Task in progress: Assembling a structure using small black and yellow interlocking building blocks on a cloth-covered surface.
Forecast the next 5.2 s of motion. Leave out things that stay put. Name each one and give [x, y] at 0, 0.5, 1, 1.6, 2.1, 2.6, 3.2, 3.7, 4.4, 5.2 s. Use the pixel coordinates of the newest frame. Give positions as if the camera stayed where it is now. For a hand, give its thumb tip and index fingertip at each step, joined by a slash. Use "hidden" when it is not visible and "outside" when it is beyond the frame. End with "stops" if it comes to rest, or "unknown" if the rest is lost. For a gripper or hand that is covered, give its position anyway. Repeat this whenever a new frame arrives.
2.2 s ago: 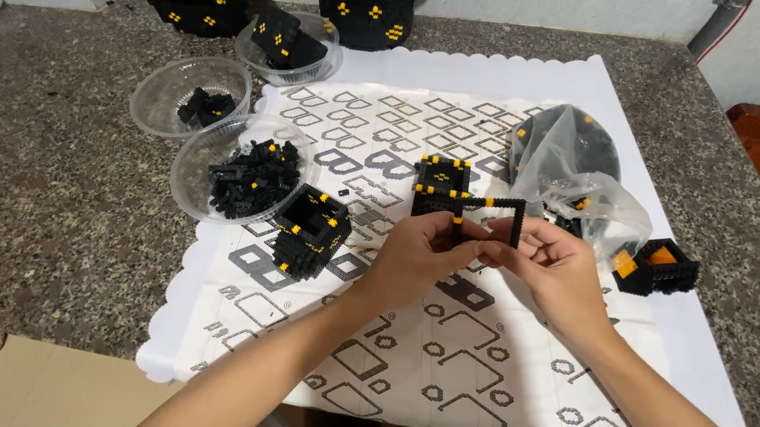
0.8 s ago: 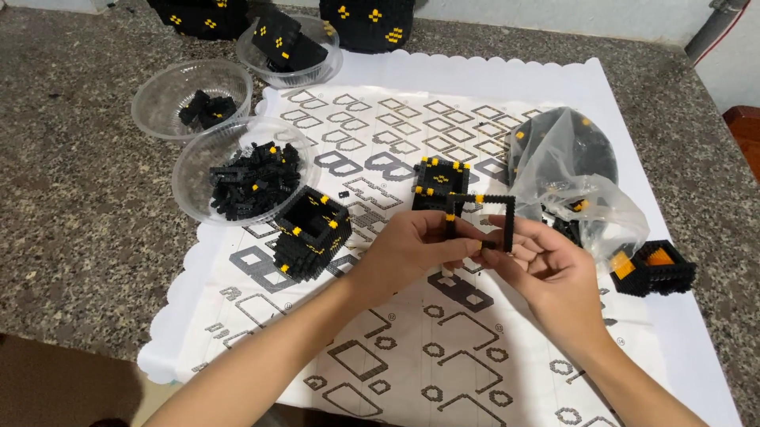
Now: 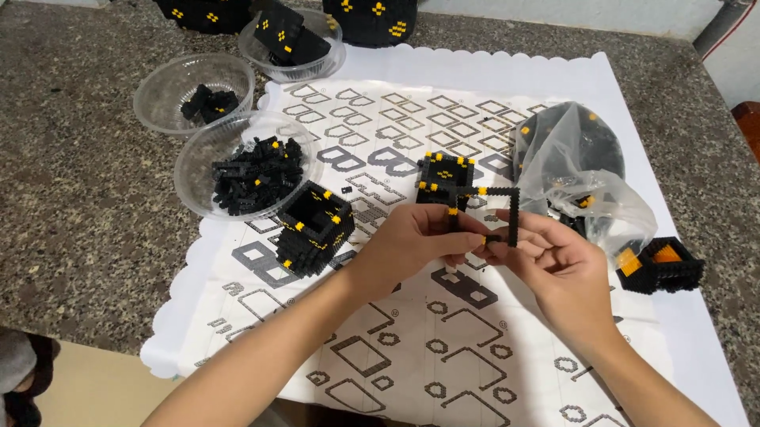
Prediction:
black and yellow square block frame: [484, 217] [483, 217] [483, 219] [487, 219] [497, 211] [493, 231] [464, 273] [459, 261] stops
small white plastic tool: hidden hidden hidden hidden [453, 262] [453, 260] [469, 255] [486, 251] [483, 268] [468, 266]
left hand: [477, 241]/[480, 231] [478, 242]/[481, 232] [478, 243]/[479, 232] [479, 249]/[481, 212] [472, 243]/[470, 194] [443, 260]/[434, 262] [461, 263]/[459, 259] [469, 252]/[469, 255] [470, 270]/[472, 266] [461, 272]/[459, 268]
right hand: [504, 253]/[504, 214] [509, 254]/[513, 221] [507, 255]/[510, 222] [495, 257]/[499, 211] [503, 253]/[508, 201] [501, 261]/[504, 222] [478, 298]/[480, 223] [491, 276]/[484, 253] [493, 281]/[478, 244] [588, 226]/[571, 199]

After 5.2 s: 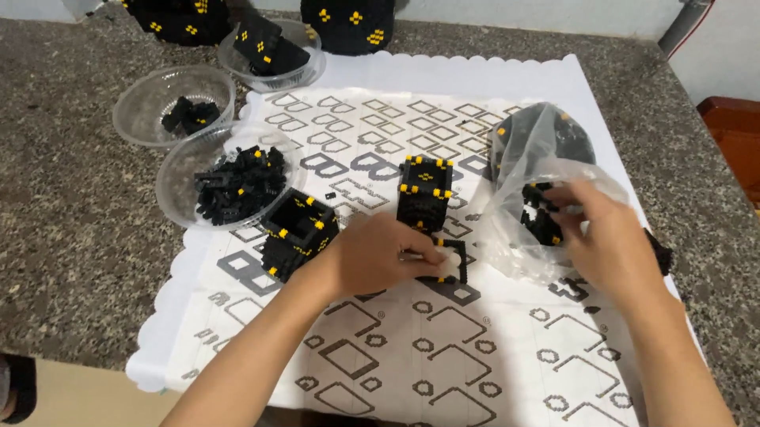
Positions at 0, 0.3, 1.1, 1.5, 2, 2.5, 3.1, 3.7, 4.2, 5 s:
black and yellow square block frame: [442, 262] [442, 262] [442, 262] [442, 262] [442, 262] [441, 263] [446, 263] [455, 265] [463, 245] [465, 232]
small white plastic tool: [449, 264] [454, 242] [454, 241] [449, 237] [418, 226] hidden hidden hidden hidden hidden
left hand: [442, 271]/[441, 267] [444, 248]/[448, 239] [442, 246]/[446, 239] [439, 240]/[441, 235] [405, 234]/[411, 226] [434, 236]/[439, 220] [459, 250]/[464, 233] [458, 250]/[467, 246] [459, 250]/[469, 247] [468, 257]/[468, 255]
right hand: [562, 221]/[545, 196] [550, 236]/[540, 191] [544, 227]/[529, 197] [522, 225]/[514, 213] [473, 279]/[462, 258] [477, 263]/[473, 227] [462, 271]/[473, 222] [475, 295]/[468, 232] [477, 269]/[467, 240] [491, 253]/[479, 229]

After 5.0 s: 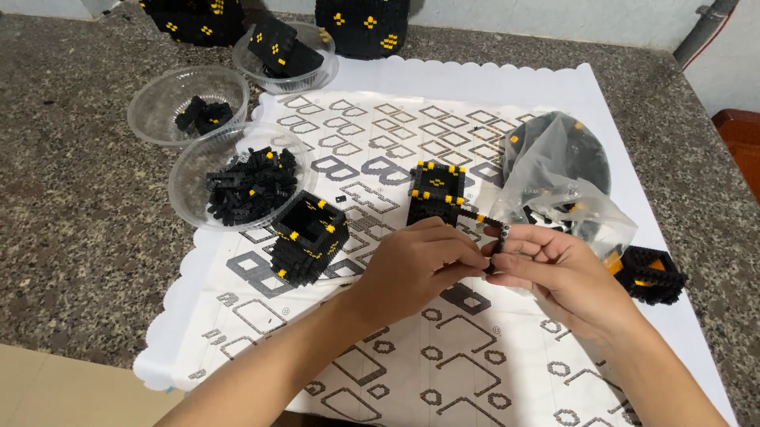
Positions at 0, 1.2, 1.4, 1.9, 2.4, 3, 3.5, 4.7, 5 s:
black and yellow square block frame: [477, 241] [476, 243] [477, 243] [477, 243] [475, 245] [473, 245] [468, 247] [478, 221] [476, 223]
left hand: [481, 267]/[481, 264] [483, 266]/[483, 264] [481, 265]/[482, 263] [482, 265]/[484, 263] [485, 267]/[486, 266] [481, 269]/[482, 268] [480, 272]/[484, 267] [475, 253]/[474, 236] [474, 255]/[471, 243]
right hand: [502, 263]/[491, 237] [500, 262]/[489, 242] [499, 263]/[494, 248] [497, 262]/[491, 247] [494, 264]/[480, 245] [492, 266]/[478, 242] [498, 262]/[485, 236] [506, 257]/[494, 217] [499, 258]/[489, 224]

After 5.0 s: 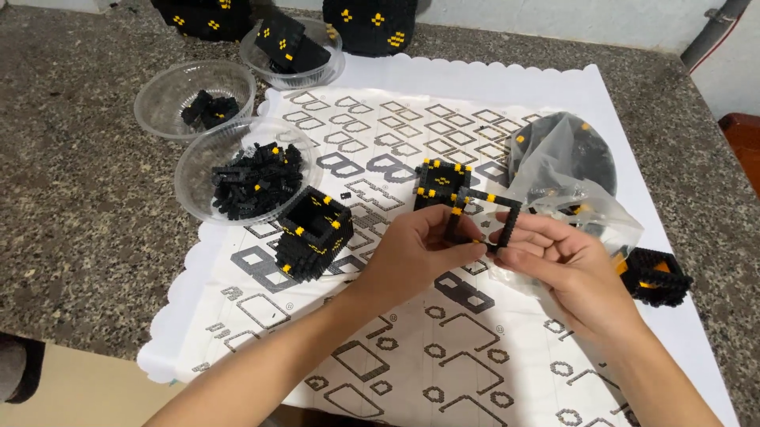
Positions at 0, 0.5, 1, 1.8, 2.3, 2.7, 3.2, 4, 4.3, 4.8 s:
black and yellow square block frame: [483, 221] [485, 227] [480, 235] [461, 265] [468, 264] [462, 267] [458, 268] [463, 283] stops
small white plastic tool: hidden hidden hidden [488, 253] [491, 283] [469, 269] [472, 251] [471, 255] [475, 241] [474, 246]
left hand: [481, 252]/[478, 241] [486, 256]/[479, 245] [443, 272]/[436, 247] [472, 255]/[474, 263] [479, 285]/[480, 284] [463, 271]/[461, 262] [456, 256]/[461, 239] [470, 263]/[466, 247] [472, 246]/[472, 240] [465, 253]/[471, 246]
right hand: [505, 256]/[496, 222] [493, 266]/[488, 238] [497, 268]/[494, 255] [494, 285]/[480, 246] [496, 279]/[481, 239] [498, 277]/[480, 239] [497, 279]/[483, 246] [480, 305]/[477, 249] [481, 299]/[479, 244] [479, 302]/[475, 250]

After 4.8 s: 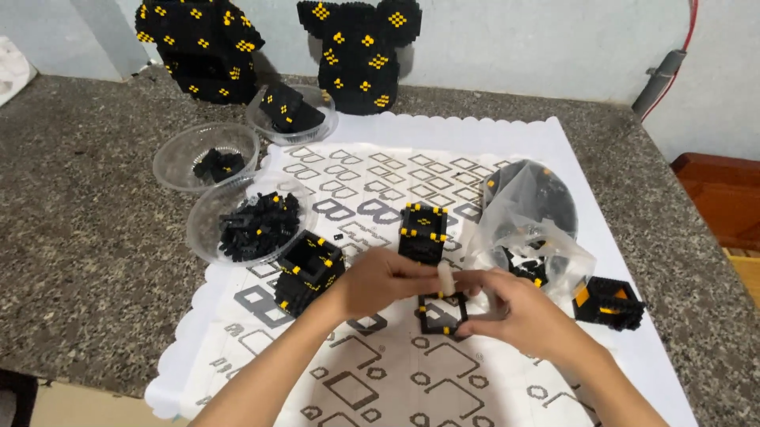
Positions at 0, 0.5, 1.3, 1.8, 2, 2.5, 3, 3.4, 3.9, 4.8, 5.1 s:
black and yellow square block frame: [443, 312] [444, 313] [482, 287] [480, 288] [476, 287] [470, 287] [465, 298] [459, 296] [453, 265] [446, 270] [446, 271]
small white plastic tool: [446, 279] [438, 287] [445, 284] [438, 289] [437, 292] hidden hidden hidden [438, 298] stops
left hand: [439, 285]/[446, 279] [440, 288]/[440, 294] [433, 286]/[439, 273] [427, 287]/[428, 284] [433, 283]/[431, 282] [445, 281]/[449, 283] [453, 294]/[439, 301] [451, 288]/[435, 299] [438, 259]/[431, 276] [429, 257]/[421, 273] [429, 258]/[423, 274]
right hand: [456, 330]/[452, 283] [457, 331]/[450, 278] [484, 308]/[477, 269] [496, 283]/[483, 264] [494, 282]/[481, 268] [489, 277]/[474, 266] [480, 286]/[464, 278] [476, 285]/[466, 277] [478, 294]/[471, 258] [450, 312]/[442, 280] [451, 311]/[450, 290]

